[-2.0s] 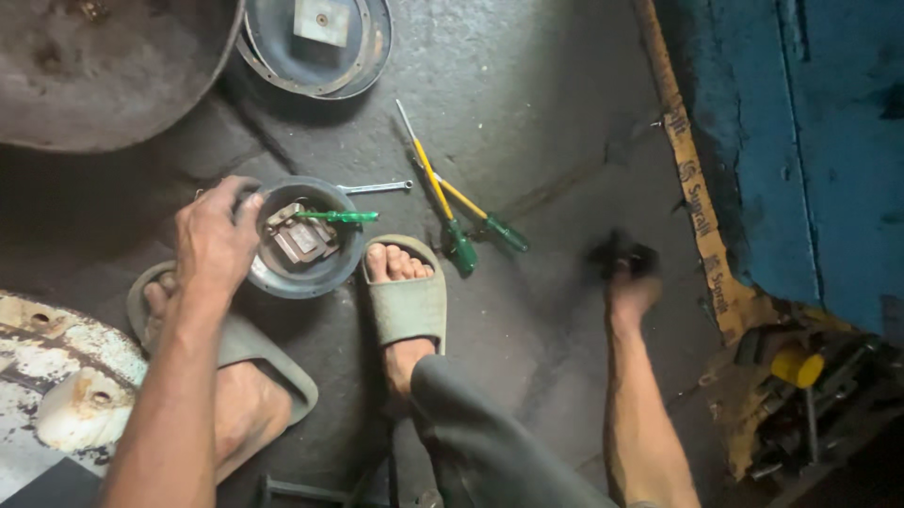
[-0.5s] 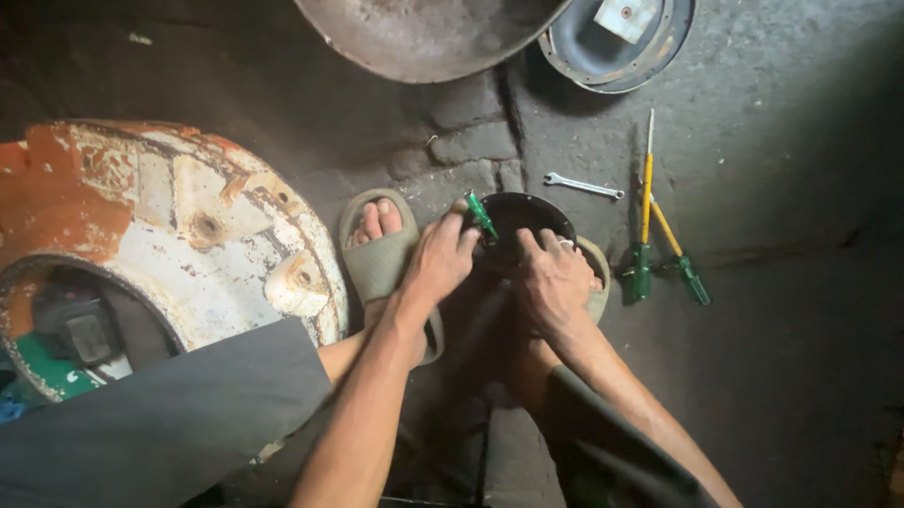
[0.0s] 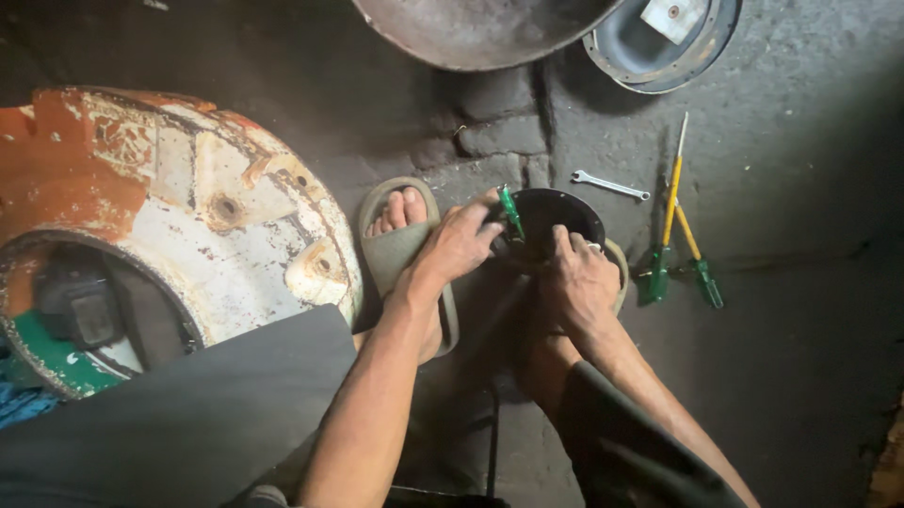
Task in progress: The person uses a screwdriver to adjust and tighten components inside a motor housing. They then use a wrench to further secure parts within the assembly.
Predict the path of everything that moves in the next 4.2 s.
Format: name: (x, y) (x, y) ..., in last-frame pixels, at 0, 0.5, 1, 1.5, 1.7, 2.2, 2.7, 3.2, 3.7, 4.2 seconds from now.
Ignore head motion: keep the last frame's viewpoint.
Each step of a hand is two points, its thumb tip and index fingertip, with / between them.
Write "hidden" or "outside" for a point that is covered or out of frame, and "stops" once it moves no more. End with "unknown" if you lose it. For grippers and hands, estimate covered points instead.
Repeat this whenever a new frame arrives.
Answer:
left hand: (499, 222)/(497, 194) (508, 215)/(500, 212) (513, 216)/(507, 211) (514, 216)/(508, 210) (517, 215)/(510, 209) (512, 213)/(505, 207) (514, 212)/(508, 200) (511, 215)/(506, 199) (515, 208)/(508, 194) (510, 212)/(501, 202)
right hand: (549, 259)/(555, 230) (546, 259)/(547, 222) (550, 257)/(548, 216) (552, 258)/(548, 215) (550, 254)/(546, 213) (536, 251)/(531, 208) (546, 255)/(546, 212) (535, 258)/(543, 215) (538, 252)/(543, 217) (562, 254)/(568, 235)

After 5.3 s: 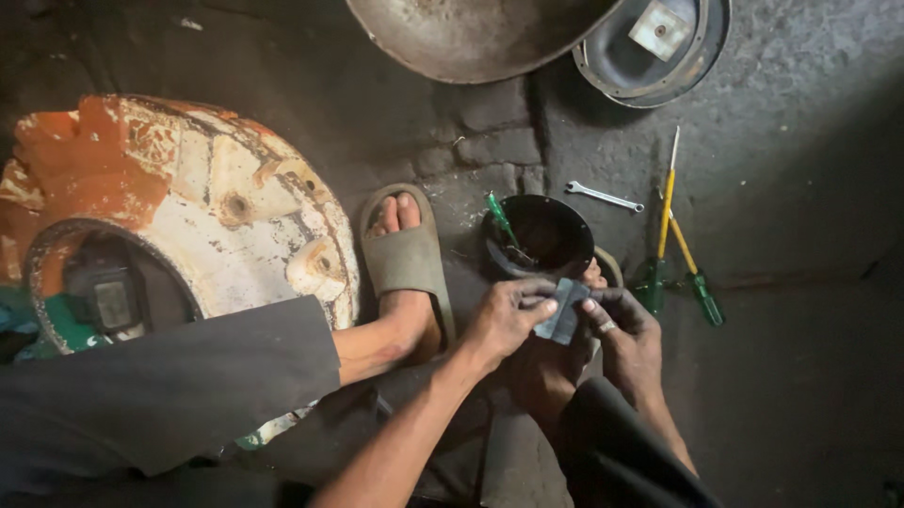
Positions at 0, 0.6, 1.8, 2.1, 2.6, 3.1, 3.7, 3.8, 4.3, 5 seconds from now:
gray sandpaper piece: (564, 310) (560, 306) (685, 283) stops
dark sandpaper piece: hidden hidden outside (839, 410) (543, 301) (528, 291) (535, 291) (538, 290) (536, 277) (526, 261)
left hand: (554, 306)/(560, 289) (534, 312)/(567, 273) (350, 257)/(373, 235) (383, 273)/(399, 244) (551, 317)/(572, 281) (521, 301)/(531, 271) (538, 310)/(547, 286) (539, 311)/(537, 292) (525, 281)/(520, 272) (526, 260)/(529, 250)
right hand: (588, 306)/(587, 298) (588, 307)/(586, 287) outside (874, 393)/(865, 403) (554, 318)/(552, 302) (540, 299)/(537, 281) (561, 291)/(565, 277) (565, 291)/(563, 284) (564, 317)/(559, 268) (533, 275)/(546, 251)

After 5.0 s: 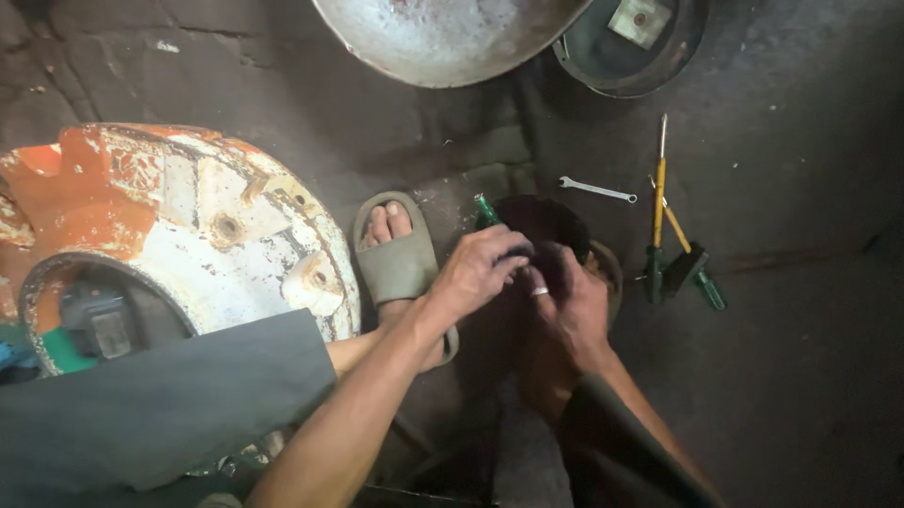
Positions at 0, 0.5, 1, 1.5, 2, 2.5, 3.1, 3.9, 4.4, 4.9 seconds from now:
dark sandpaper piece: (524, 260) (524, 265) (546, 263) hidden hidden hidden hidden (547, 260) (529, 270) (526, 271)
left hand: (524, 259)/(526, 249) (514, 258)/(524, 247) (487, 243)/(489, 234) (496, 260)/(499, 247) (503, 248)/(523, 226) (501, 252)/(522, 237) (518, 246)/(517, 228) (541, 259)/(546, 239) (529, 297)/(538, 257) (517, 289)/(524, 263)
right hand: (532, 274)/(544, 248) (545, 285)/(537, 259) (548, 274)/(549, 245) (540, 249)/(545, 227) (536, 263)/(545, 230) (542, 251)/(542, 225) (545, 267)/(546, 248) (554, 271)/(554, 256) (554, 270)/(561, 264) (555, 292)/(542, 263)

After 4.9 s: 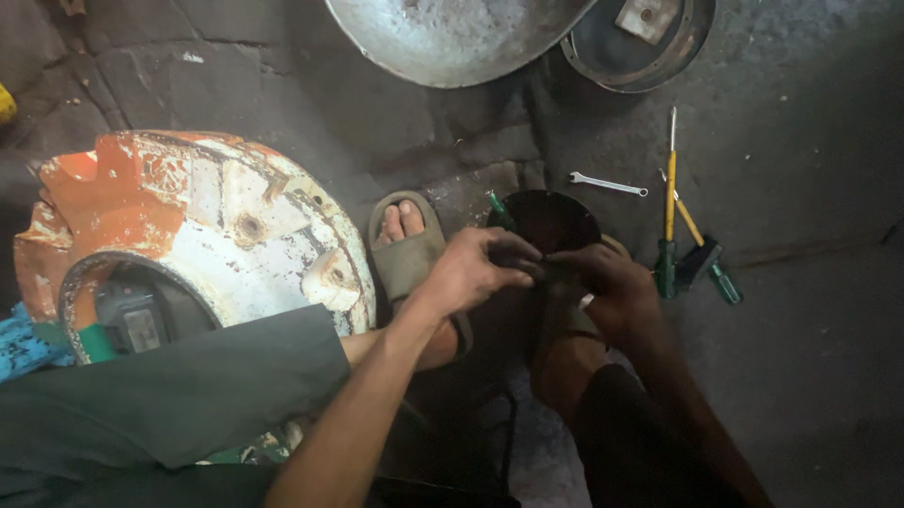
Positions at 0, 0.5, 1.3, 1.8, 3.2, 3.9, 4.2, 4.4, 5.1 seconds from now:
dark sandpaper piece: (538, 265) (536, 262) (541, 267) (519, 280) hidden hidden hidden hidden hidden
left hand: (529, 283)/(536, 258) (538, 281)/(536, 256) (533, 273)/(533, 260) (520, 266)/(524, 271) (519, 243)/(527, 233) (513, 240)/(520, 228) (501, 240)/(496, 220) (506, 250)/(500, 225) (510, 265)/(511, 241)
right hand: (567, 286)/(554, 257) (577, 286)/(568, 252) (577, 298)/(571, 272) (554, 295)/(540, 260) (553, 255)/(553, 226) (549, 257)/(545, 244) (559, 262)/(543, 246) (558, 265)/(545, 248) (555, 258)/(540, 245)

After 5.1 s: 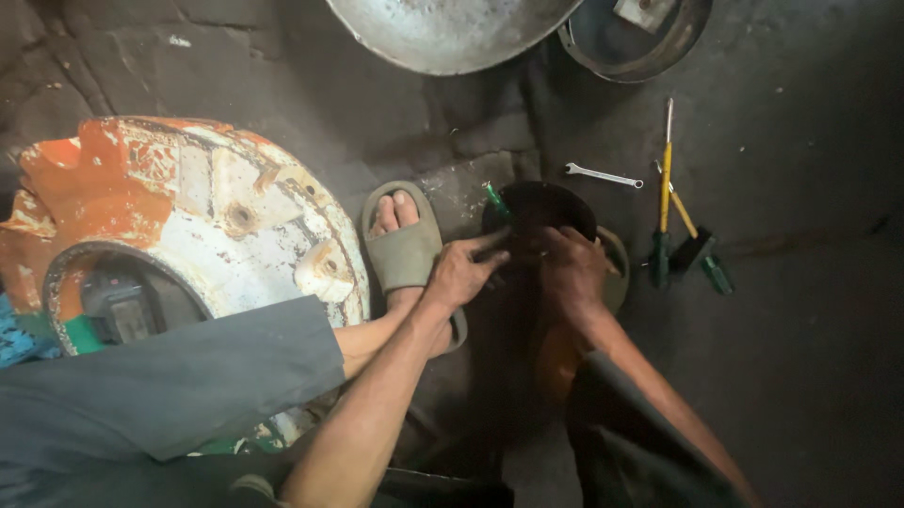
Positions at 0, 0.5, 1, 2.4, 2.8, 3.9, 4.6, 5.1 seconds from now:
round black motor housing: (541, 224) (543, 226) (541, 225) (545, 228) (550, 227) (546, 227) (544, 220) (518, 209)
left hand: (505, 257)/(505, 233) (508, 252)/(508, 233) (506, 253)/(511, 235) (506, 255)/(509, 237) (511, 253)/(513, 238) (498, 234)/(494, 216) (502, 214)/(508, 171) (494, 191)/(501, 152)
right hand: (550, 250)/(534, 236) (550, 249)/(544, 223) (558, 245)/(542, 230) (540, 259)/(538, 237) (552, 256)/(552, 227) (560, 260)/(550, 233) (550, 249)/(551, 216) (535, 254)/(513, 236)

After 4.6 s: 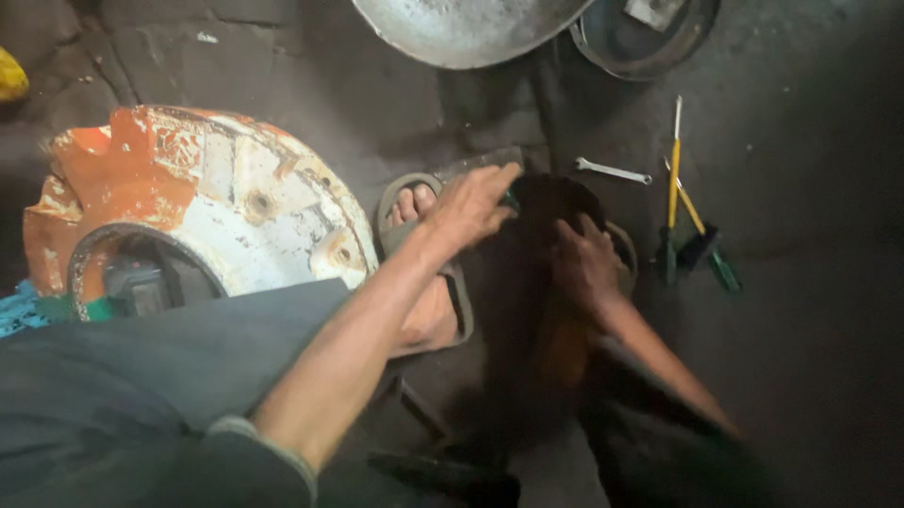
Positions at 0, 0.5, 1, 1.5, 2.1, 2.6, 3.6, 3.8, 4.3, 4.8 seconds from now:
round black motor housing: (552, 219) (527, 207) (524, 208) (533, 206) (528, 212) (534, 219) stops
small green screwdriver: (510, 202) (506, 202) (502, 203) (498, 203) (487, 200) (493, 210) stops
left hand: (511, 211)/(518, 168) (504, 188)/(511, 149) (491, 189)/(499, 160) (497, 187)/(487, 164) (497, 234)/(483, 163) (502, 234)/(486, 174) stops
right hand: (558, 248)/(559, 214) (543, 251)/(522, 233) (534, 260)/(512, 226) (540, 241)/(529, 219) (560, 247)/(551, 223) (546, 248)/(544, 220) (529, 254)/(533, 230) (533, 253)/(532, 230) (535, 253)/(536, 230) (515, 261)/(532, 234)

